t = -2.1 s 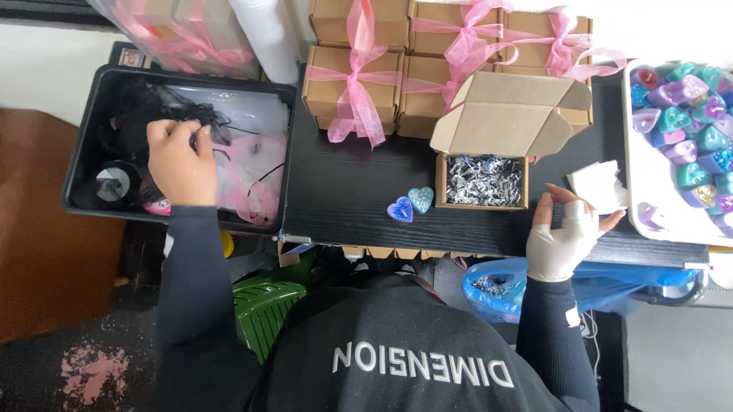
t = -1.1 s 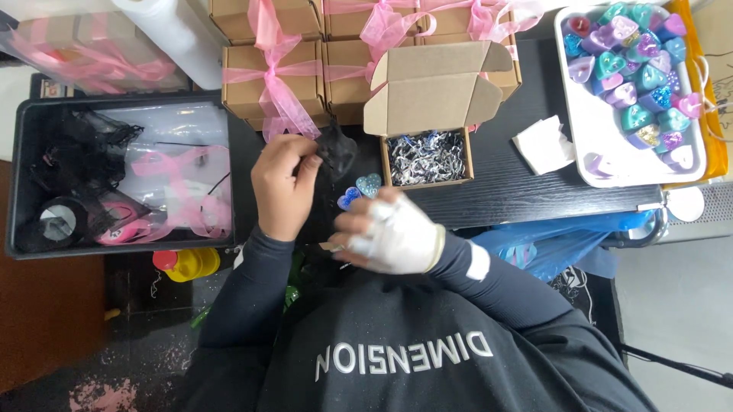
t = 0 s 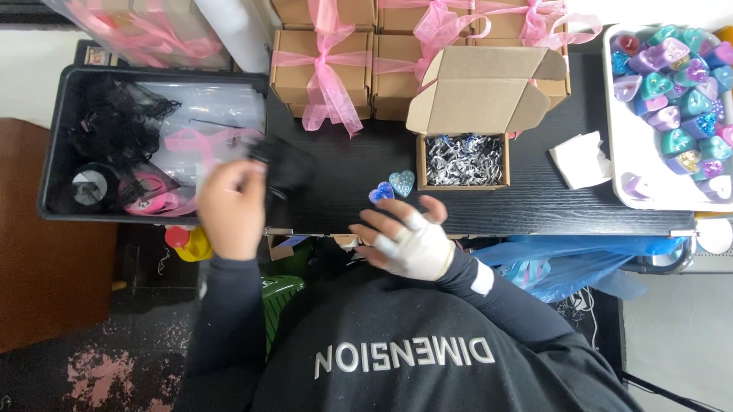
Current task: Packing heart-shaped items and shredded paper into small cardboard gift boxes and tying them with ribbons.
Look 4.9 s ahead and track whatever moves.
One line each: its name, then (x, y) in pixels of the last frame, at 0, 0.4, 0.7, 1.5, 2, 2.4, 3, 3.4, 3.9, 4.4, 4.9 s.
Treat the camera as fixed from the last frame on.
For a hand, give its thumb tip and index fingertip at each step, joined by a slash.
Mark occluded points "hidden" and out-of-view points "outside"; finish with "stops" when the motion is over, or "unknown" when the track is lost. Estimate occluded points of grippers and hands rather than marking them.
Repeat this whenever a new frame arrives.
blue heart-shaped candle: (381, 193) (381, 193) (381, 193) (381, 193) (381, 193) (381, 193) (398, 209) (467, 232) (474, 232) (459, 220) (446, 218)
black organza pouch: (283, 168) (309, 183) (334, 197) (392, 255) (369, 268) (336, 247) (346, 241) (425, 242) (451, 233) (451, 227) (449, 219)
black organza pouch: (263, 158) (214, 149) (213, 156) stops
left hand: (259, 168)/(255, 168) (200, 163)/(194, 166) (311, 201)/(313, 192) (379, 247)/(382, 212) (378, 307)/(398, 245) (348, 263)/(354, 238) (352, 256)/(356, 222) (421, 245)/(426, 226) (444, 239)/(453, 216) (457, 244)/(451, 202) (462, 232)/(457, 192)
right hand: (363, 247)/(353, 226) (398, 238)/(397, 231) (405, 232)/(404, 229) (409, 281)/(434, 275) (388, 284)/(402, 280) (392, 241)/(385, 212) (393, 225)/(386, 197) (462, 253)/(462, 218) (466, 261)/(474, 218) (453, 256)/(457, 205) (459, 222)/(464, 203)

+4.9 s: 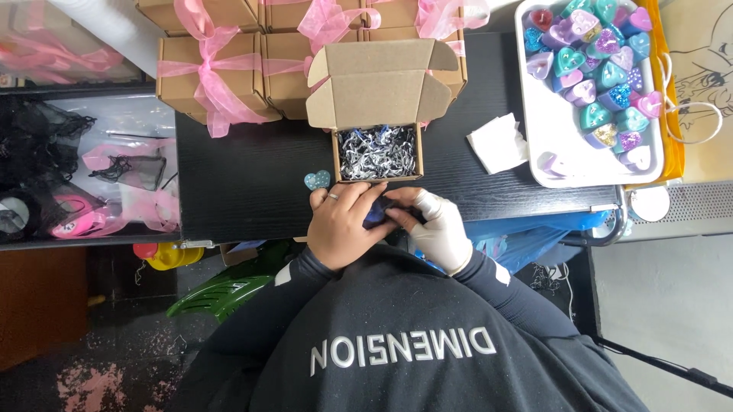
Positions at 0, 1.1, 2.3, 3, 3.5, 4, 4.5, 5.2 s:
blue heart-shaped candle: (374, 213) (389, 207) (398, 232) (397, 194) (371, 157) (369, 154) (371, 148) (362, 156)
black organza pouch: (378, 214) (398, 203) (398, 226) (397, 196) (371, 157) (368, 152) (370, 146) (362, 154)
black organza pouch: hidden hidden (366, 235) (360, 221) hidden hidden hidden (345, 223)
left hand: (394, 225)/(382, 184) (371, 203)/(371, 193) (388, 246)/(365, 180) (379, 228)/(347, 171) (344, 216)/(343, 198) (362, 171)/(362, 140) (363, 151)/(353, 157) (270, 187)/(335, 139)
right hand: (389, 215)/(390, 196) (419, 204)/(424, 182) (408, 203)/(409, 196) (401, 206)/(406, 181) (374, 166)/(385, 144) (369, 159)/(379, 138) (370, 158)/(380, 143) (358, 261)/(365, 221)

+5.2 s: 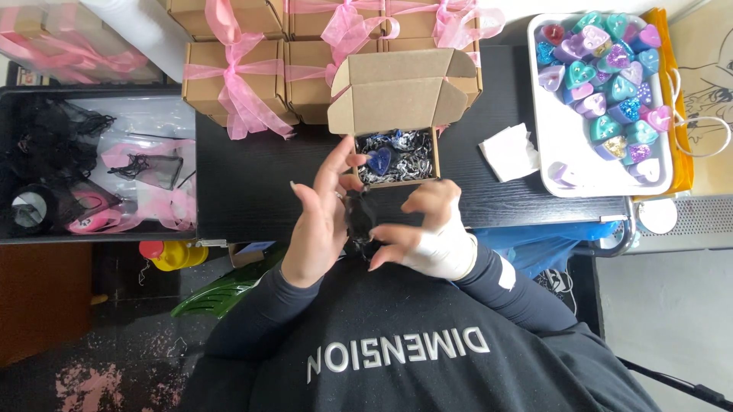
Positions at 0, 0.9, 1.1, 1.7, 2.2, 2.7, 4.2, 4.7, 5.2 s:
teal glitter heart-shaped candle: (333, 181) (333, 181) (333, 181) (372, 198) (404, 212) (409, 214) (394, 216) stops
black organza pouch: (361, 223) (371, 251) (355, 247) (294, 251) (369, 225) (399, 221) (398, 211) (400, 212) (395, 208)
left hand: (290, 186)/(351, 142) (381, 298)/(393, 191) (365, 269)/(371, 197) (310, 258)/(291, 207) (373, 236)/(373, 181) (402, 233)/(407, 180) (383, 202)/(377, 174) (369, 191)/(354, 184) (374, 196)/(362, 190)
right hand: (372, 261)/(380, 221) (387, 284)/(404, 265) (387, 277)/(393, 251) (334, 188)/(309, 171) (403, 231)/(404, 194) (404, 240)/(413, 199) (413, 215)/(414, 186) (449, 213)/(447, 195) (403, 216)/(420, 193)

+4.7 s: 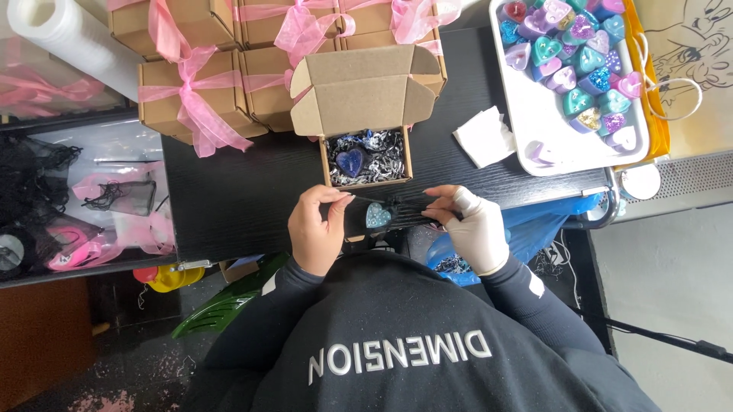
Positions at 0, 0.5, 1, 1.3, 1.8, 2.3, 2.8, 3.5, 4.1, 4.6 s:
teal glitter heart-shaped candle: (377, 215) (378, 215) (380, 214) (390, 222) (392, 220) (392, 152) hidden hidden hidden (386, 159)
black organza pouch: (383, 214) (378, 211) (384, 209) (394, 216) (392, 219) (392, 152) (383, 155) (388, 151) (385, 151) (387, 158)
left hand: (349, 197)/(332, 191) (355, 201)/(342, 196) (378, 227)/(355, 181) (386, 239)/(363, 180) (388, 237)/(357, 176) (362, 205)/(352, 178) (379, 182)/(380, 144) (375, 177)/(376, 147) (375, 174)/(380, 146) (383, 170)/(381, 149)
right hand: (433, 209)/(429, 192) (386, 217)/(401, 192) (402, 206)/(404, 200) (414, 203)/(419, 185) (392, 233)/(390, 210) (391, 156)/(404, 145) (380, 162)/(393, 149) (381, 162)/(395, 150) (390, 161)/(396, 154) (409, 176)/(422, 156)

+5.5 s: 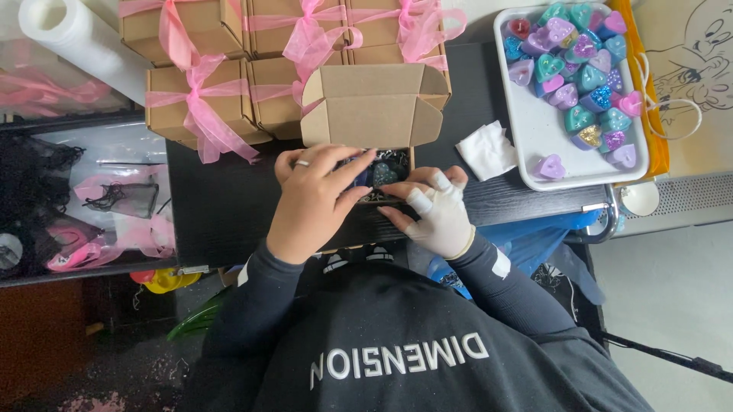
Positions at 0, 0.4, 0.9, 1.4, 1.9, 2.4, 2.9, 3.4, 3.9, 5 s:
blue heart-shaped candle: (352, 175) (352, 175) (363, 198) hidden hidden hidden hidden hidden hidden hidden
teal glitter heart-shaped candle: (385, 175) (385, 175) (395, 197) hidden hidden hidden hidden hidden hidden hidden
small cardboard gift box with shredded paper: (371, 172) (370, 174) (381, 191) (396, 208) (398, 228) (415, 217) (407, 221) (389, 217) stops
black organza pouch: (352, 173) (352, 173) (362, 196) hidden hidden hidden hidden hidden hidden hidden
black organza pouch: (386, 173) (386, 173) (396, 194) hidden hidden hidden hidden hidden hidden hidden
left hand: (365, 192)/(369, 154) (364, 218)/(288, 142) (369, 227)/(327, 151) (374, 242)/(341, 170) (366, 262)/(357, 193) (315, 151)/(315, 118) (367, 296)/(353, 198) (376, 240)/(329, 190) (371, 239)/(336, 182) (372, 235)/(343, 191)
right hand: (385, 212)/(388, 190) (406, 195)/(452, 113) (389, 237)/(433, 153) (397, 242)/(432, 182) (412, 245)/(426, 216) (432, 223)/(446, 213) (417, 238)/(432, 207) (403, 238)/(467, 176) (409, 237)/(441, 182) (410, 230)/(431, 183)

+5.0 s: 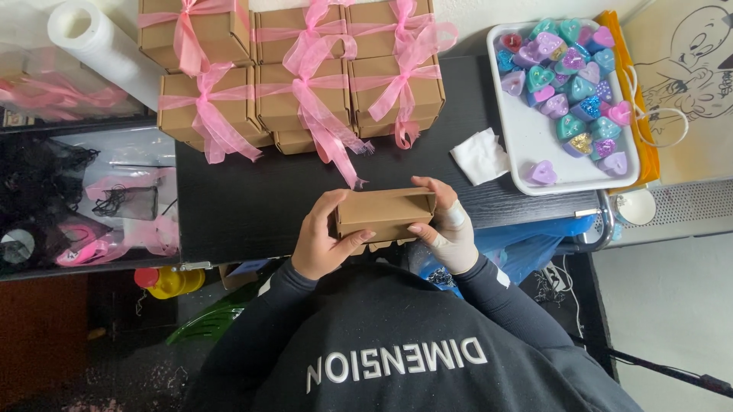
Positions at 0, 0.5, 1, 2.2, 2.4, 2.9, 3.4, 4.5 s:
small cardboard gift box with shredded paper: (386, 214) (383, 219) (402, 218) (406, 204) (405, 204) (406, 200) (407, 201) (417, 200)
left hand: (371, 234)/(343, 190) (373, 244)/(348, 224) (390, 258)/(358, 167) (397, 236)/(364, 164) (395, 236)/(362, 163) (395, 232)/(365, 161) (396, 234)/(367, 164) (435, 268)/(435, 213)
right hand: (408, 230)/(428, 184) (418, 238)/(428, 186) (431, 260)/(435, 200) (457, 227)/(476, 238) (451, 239)/(461, 239) (457, 246)/(462, 245) (461, 250)/(464, 249) (474, 273)/(463, 257)

